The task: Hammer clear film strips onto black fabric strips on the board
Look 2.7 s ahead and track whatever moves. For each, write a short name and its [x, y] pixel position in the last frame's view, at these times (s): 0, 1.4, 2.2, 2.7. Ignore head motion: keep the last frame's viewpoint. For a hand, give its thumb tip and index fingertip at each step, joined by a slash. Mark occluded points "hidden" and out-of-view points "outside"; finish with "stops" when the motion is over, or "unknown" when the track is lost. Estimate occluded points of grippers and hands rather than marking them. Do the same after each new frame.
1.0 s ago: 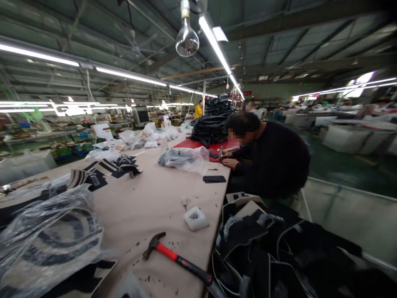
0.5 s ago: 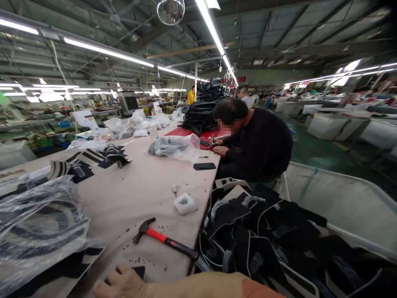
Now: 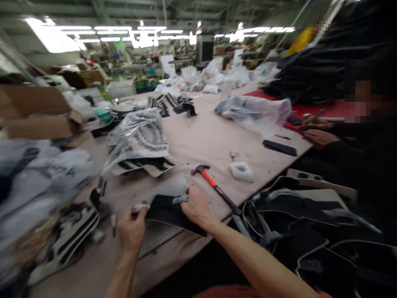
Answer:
white-wrapped hole punch: [139, 208] [160, 192] [163, 191] [165, 192]
black fabric panel with film-wrapped handle: [172, 212] [175, 219] stops
left hand: [145, 205]/[143, 205] [162, 191]/[160, 188] [166, 193]/[166, 190] [167, 194]/[169, 191]
right hand: [185, 202]/[184, 194] [168, 214]/[170, 207] [187, 198]/[189, 187] [205, 191]/[205, 192]

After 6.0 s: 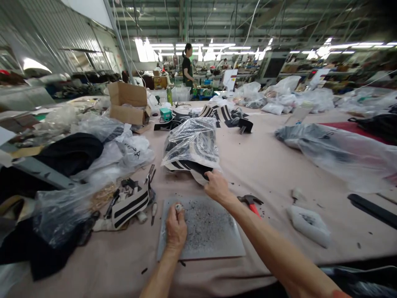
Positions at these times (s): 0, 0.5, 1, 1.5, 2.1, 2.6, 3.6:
red-handled claw hammer: [256, 213] [256, 213] [256, 213] [256, 213] [256, 213] [256, 213] [267, 228]
white-wrapped hole punch: [179, 208] [179, 210] [175, 208] [199, 205] [205, 203] [205, 204] [209, 208]
black and striped fabric panel with film-wrapped handle: [200, 175] [205, 180] [222, 232] [214, 244] [213, 242] [212, 240] [217, 246]
left hand: [181, 209]/[181, 206] [181, 211]/[182, 211] [180, 208]/[179, 206] [204, 206]/[204, 206] [209, 203]/[207, 201] [209, 204]/[205, 201] [211, 212]/[214, 211]
right hand: [207, 182]/[205, 176] [213, 180]/[210, 182] [237, 247]/[237, 249] [226, 256]/[232, 235] [216, 238]/[214, 228] [212, 238]/[212, 225] [261, 226]/[262, 232]

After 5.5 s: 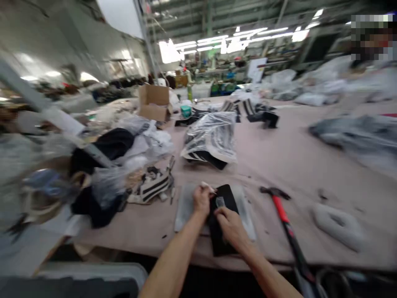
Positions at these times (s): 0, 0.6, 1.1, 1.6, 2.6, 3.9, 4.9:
red-handled claw hammer: [285, 221] [285, 221] [285, 221] [285, 221] [285, 221] [282, 202] [294, 212]
white-wrapped hole punch: [207, 186] [209, 191] [210, 183] [231, 184] [234, 188] [237, 193] [237, 193]
black and striped fabric panel with film-wrapped handle: [223, 217] [241, 214] [244, 216] [243, 224] [244, 224] [244, 226] [242, 223]
left hand: [199, 176]/[207, 191] [212, 192]/[211, 194] [214, 183]/[212, 184] [236, 185]/[233, 184] [238, 190]/[237, 190] [238, 196]/[239, 198] [240, 195]/[240, 195]
right hand: [221, 216]/[217, 218] [242, 214]/[245, 206] [243, 204]/[250, 215] [241, 212]/[241, 199] [243, 215]/[240, 210] [284, 205]/[294, 217] [240, 209]/[242, 205]

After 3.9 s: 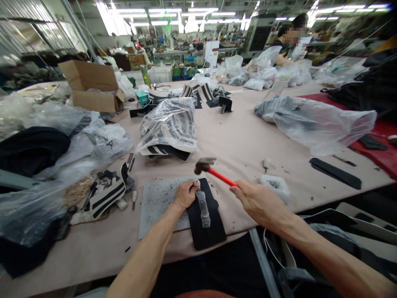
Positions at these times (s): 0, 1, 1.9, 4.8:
red-handled claw hammer: [231, 183] [239, 190] stops
white-wrapped hole punch: [197, 183] [196, 183] [165, 193] hidden
black and striped fabric panel with film-wrapped handle: [205, 213] [202, 211] [197, 199] hidden
left hand: [197, 186]/[199, 186] [199, 184]/[199, 184] [169, 192]/[169, 194] unknown
right hand: [231, 188]/[239, 196] [199, 199]/[202, 193] [201, 208]/[201, 216] unknown

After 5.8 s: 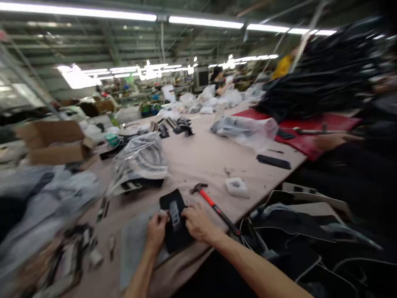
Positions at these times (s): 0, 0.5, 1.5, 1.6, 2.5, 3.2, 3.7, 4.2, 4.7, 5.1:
red-handled claw hammer: [213, 204] [213, 204] [213, 204] [213, 204] [210, 207] [188, 201] [186, 191] [203, 196] [210, 202] [210, 202]
white-wrapped hole punch: [163, 214] [160, 217] [163, 204] [163, 205] [165, 202] [167, 206] [167, 205] [167, 206] [155, 201] [122, 212]
black and striped fabric panel with film-wrapped handle: [176, 219] [174, 222] [178, 231] [177, 231] [178, 232] [178, 232] [178, 232] [178, 232] [177, 233] [164, 220]
left hand: [169, 212]/[168, 215] [165, 214]/[165, 215] [166, 203]/[166, 204] [166, 203]/[167, 204] [168, 205]/[169, 205] [168, 208]/[170, 209] [169, 208]/[170, 210] [168, 208]/[170, 208] [158, 198]/[158, 203] [128, 208]/[129, 212]
right hand: [184, 223]/[179, 220] [173, 222]/[175, 211] [171, 227]/[174, 222] [171, 228]/[174, 221] [209, 213]/[209, 213] [189, 201]/[196, 204] [185, 195]/[191, 199] [203, 198]/[207, 207] [170, 235]/[169, 237] [175, 210]/[175, 209]

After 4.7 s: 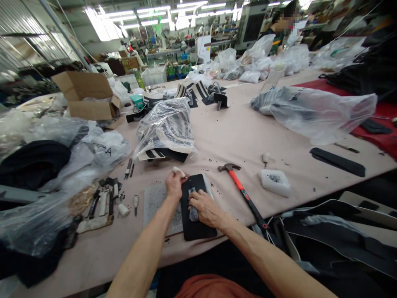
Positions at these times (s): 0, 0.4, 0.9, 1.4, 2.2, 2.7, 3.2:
red-handled claw hammer: [240, 187] [240, 187] [240, 187] [240, 187] [238, 186] [235, 174] [245, 167]
white-wrapped hole punch: [179, 172] [148, 177] [177, 179] [190, 179] [195, 182] stops
black and striped fabric panel with film-wrapped handle: [197, 207] [187, 193] [199, 211] stops
left hand: [182, 170]/[182, 175] [154, 175]/[154, 178] [182, 179]/[180, 177] [193, 180]/[192, 180] [196, 185]/[198, 185] stops
right hand: [191, 207]/[189, 208] [201, 187]/[200, 186] [196, 196]/[197, 185] [195, 201]/[194, 195] [225, 188]/[228, 182] [232, 176]/[232, 186] [230, 178]/[231, 188]

